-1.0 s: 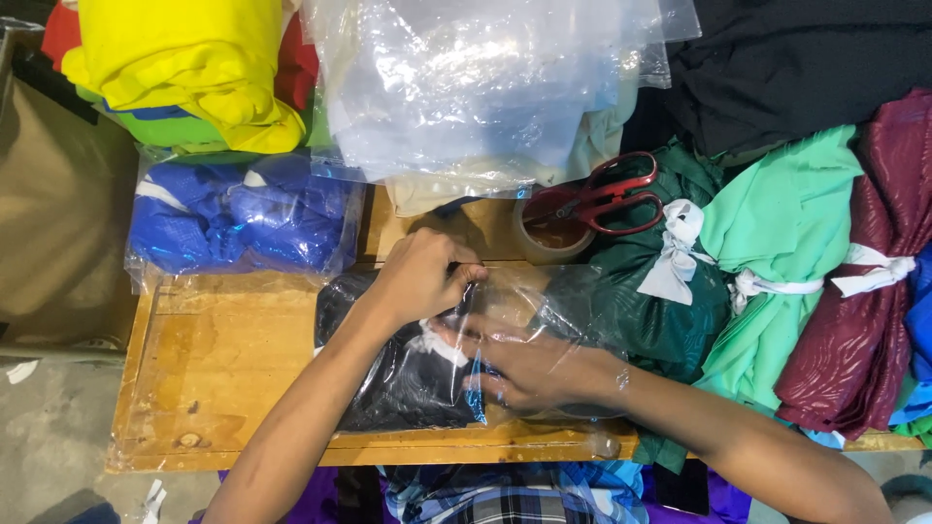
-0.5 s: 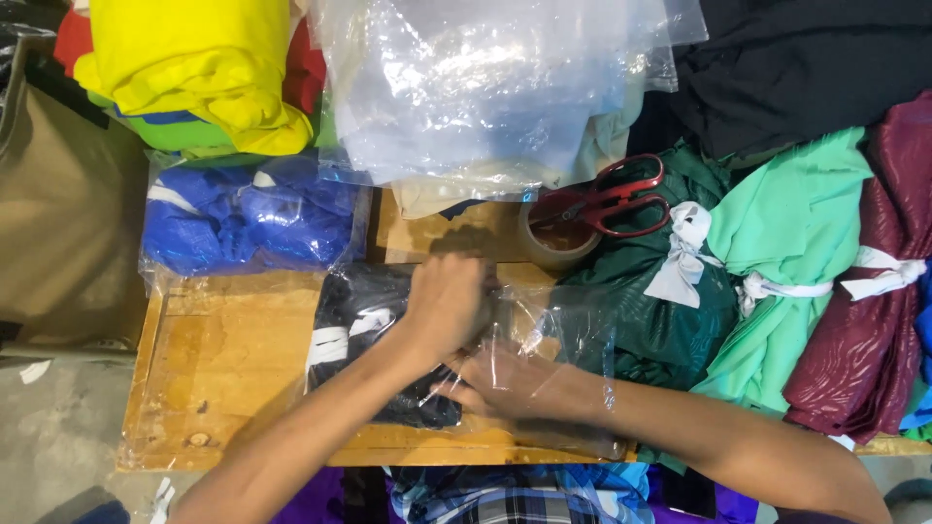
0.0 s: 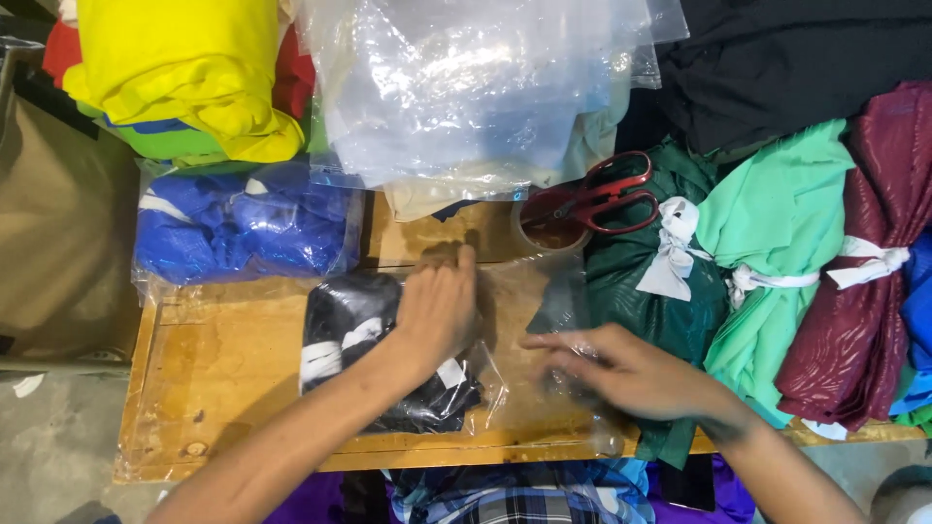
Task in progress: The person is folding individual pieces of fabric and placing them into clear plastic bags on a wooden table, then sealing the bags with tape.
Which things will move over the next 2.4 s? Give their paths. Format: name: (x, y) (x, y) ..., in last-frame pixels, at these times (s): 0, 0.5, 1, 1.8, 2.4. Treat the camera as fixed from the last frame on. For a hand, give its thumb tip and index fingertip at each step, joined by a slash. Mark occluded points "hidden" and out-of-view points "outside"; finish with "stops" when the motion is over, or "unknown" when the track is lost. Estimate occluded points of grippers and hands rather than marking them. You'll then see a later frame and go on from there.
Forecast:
clear plastic bag with black fabric bundles: (419, 354) (416, 371) (462, 382) (482, 386) (483, 388)
left hand: (449, 297)/(458, 251) (401, 275)/(381, 253) (414, 289)/(419, 305) (460, 323)/(460, 286) (469, 333)/(462, 311)
right hand: (559, 361)/(519, 339) (531, 368)/(568, 278) (515, 322)/(545, 233) (527, 312)/(557, 212) (505, 337)/(554, 209)

